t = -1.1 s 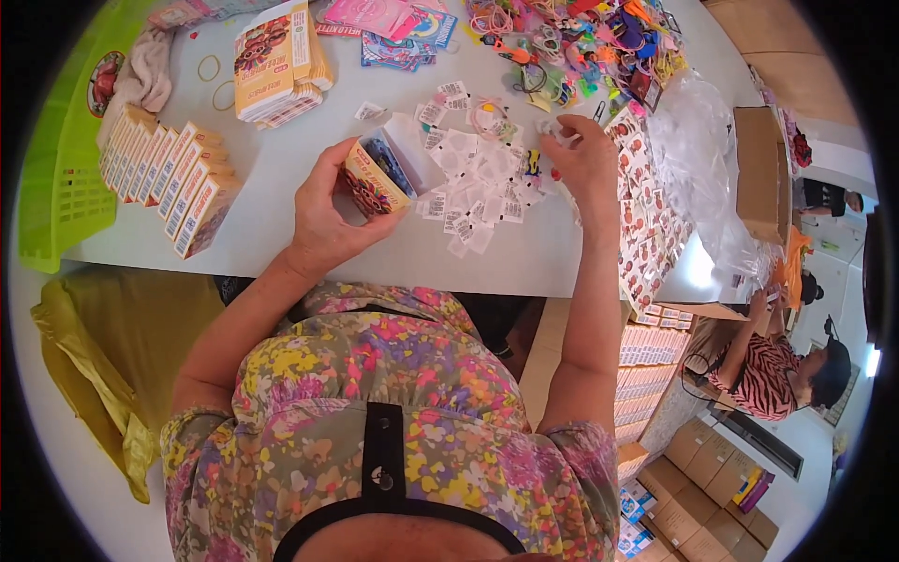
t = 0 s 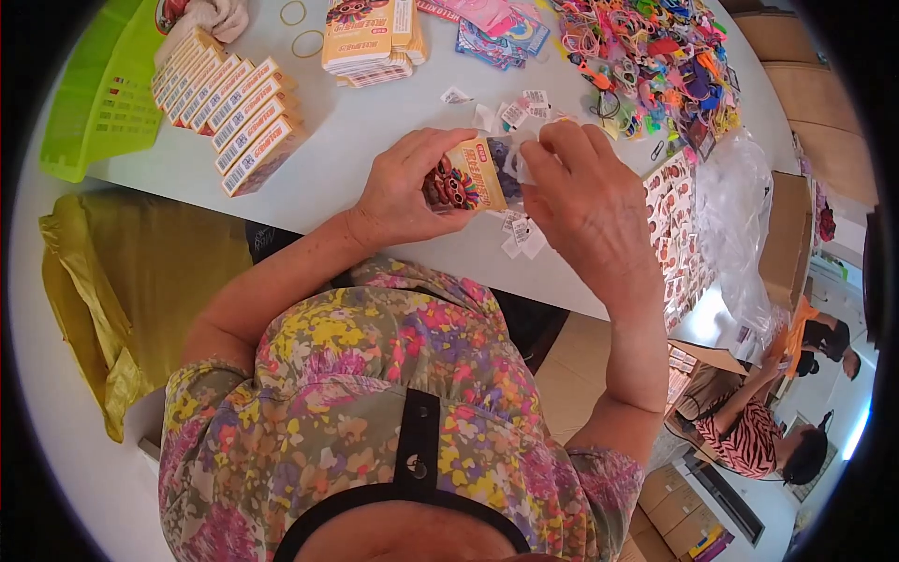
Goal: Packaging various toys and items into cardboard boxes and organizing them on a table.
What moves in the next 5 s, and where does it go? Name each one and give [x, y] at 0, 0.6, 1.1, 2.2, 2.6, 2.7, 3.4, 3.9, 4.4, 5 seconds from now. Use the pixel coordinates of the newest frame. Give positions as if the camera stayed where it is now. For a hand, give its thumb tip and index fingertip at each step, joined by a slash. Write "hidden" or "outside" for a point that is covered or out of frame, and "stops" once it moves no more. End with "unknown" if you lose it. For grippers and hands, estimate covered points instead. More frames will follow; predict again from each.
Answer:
yellow cartoon-printed box: [468, 176] [453, 159] [455, 165] [468, 163] [466, 160] [468, 158] [469, 159] [470, 161] [444, 125] [443, 148]
pale green hair tie: hidden hidden hidden [652, 117] [648, 105] [633, 99] [565, 121] [489, 138] [472, 130] [455, 123]
green hair tie with clover charm: hidden hidden hidden hidden [626, 94] [605, 90] [567, 81] [417, 237] [417, 237] hidden
left hand: [467, 204]/[475, 133] [466, 203]/[453, 123] [464, 202]/[453, 127] [473, 200]/[465, 125] [470, 201]/[458, 120] [475, 200]/[462, 119] [480, 196]/[465, 118] [478, 191]/[463, 121] [472, 160]/[432, 90] [463, 180]/[427, 109]
right hand: [545, 191]/[532, 152] [643, 134]/[650, 122] [607, 166]/[615, 163] [660, 102]/[653, 101] [683, 101]/[669, 94] [674, 102]/[657, 94] [616, 103]/[593, 105] [520, 143]/[521, 134] [456, 227]/[466, 199] [609, 143]/[621, 126]

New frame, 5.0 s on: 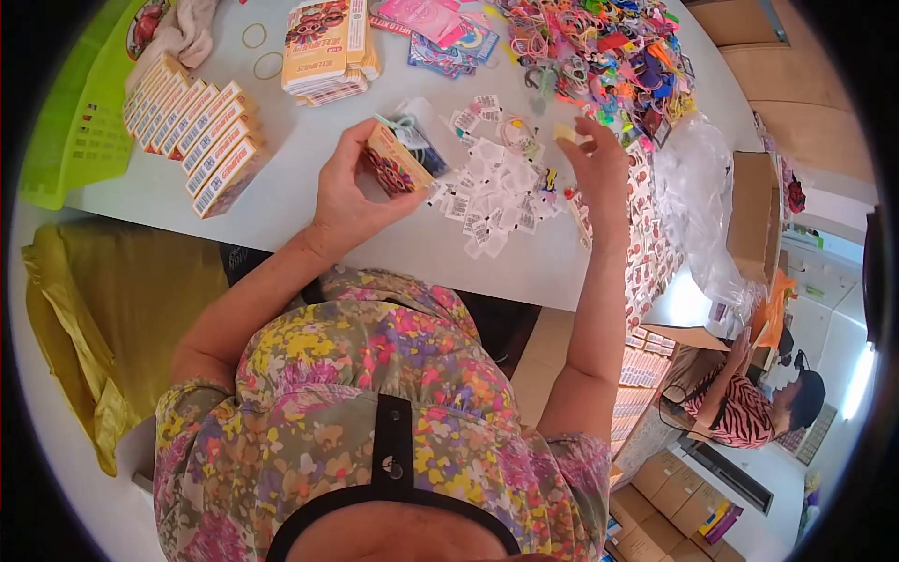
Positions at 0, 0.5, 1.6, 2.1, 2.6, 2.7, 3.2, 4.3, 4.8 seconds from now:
yellow cartoon-printed box: [398, 159] [408, 167] [413, 171] [413, 170] [431, 167] [432, 177] [409, 250] [377, 212] [267, 159]
small yellow square packet: [565, 135] [547, 124] hidden hidden hidden hidden hidden hidden hidden
left hand: [419, 188]/[380, 122] [426, 200]/[398, 132] [426, 200]/[402, 130] [424, 196]/[402, 130] [426, 191]/[403, 127] [419, 199]/[401, 135] [404, 214]/[402, 197] [371, 235]/[356, 202] [267, 202]/[274, 177]
right hand: [562, 139]/[573, 121] [545, 134]/[535, 125] [545, 112]/[551, 104] [464, 153]/[467, 138] [450, 174]/[485, 143] [458, 180]/[491, 147] [448, 216]/[449, 206] [412, 208]/[409, 176] [361, 157]/[360, 127]

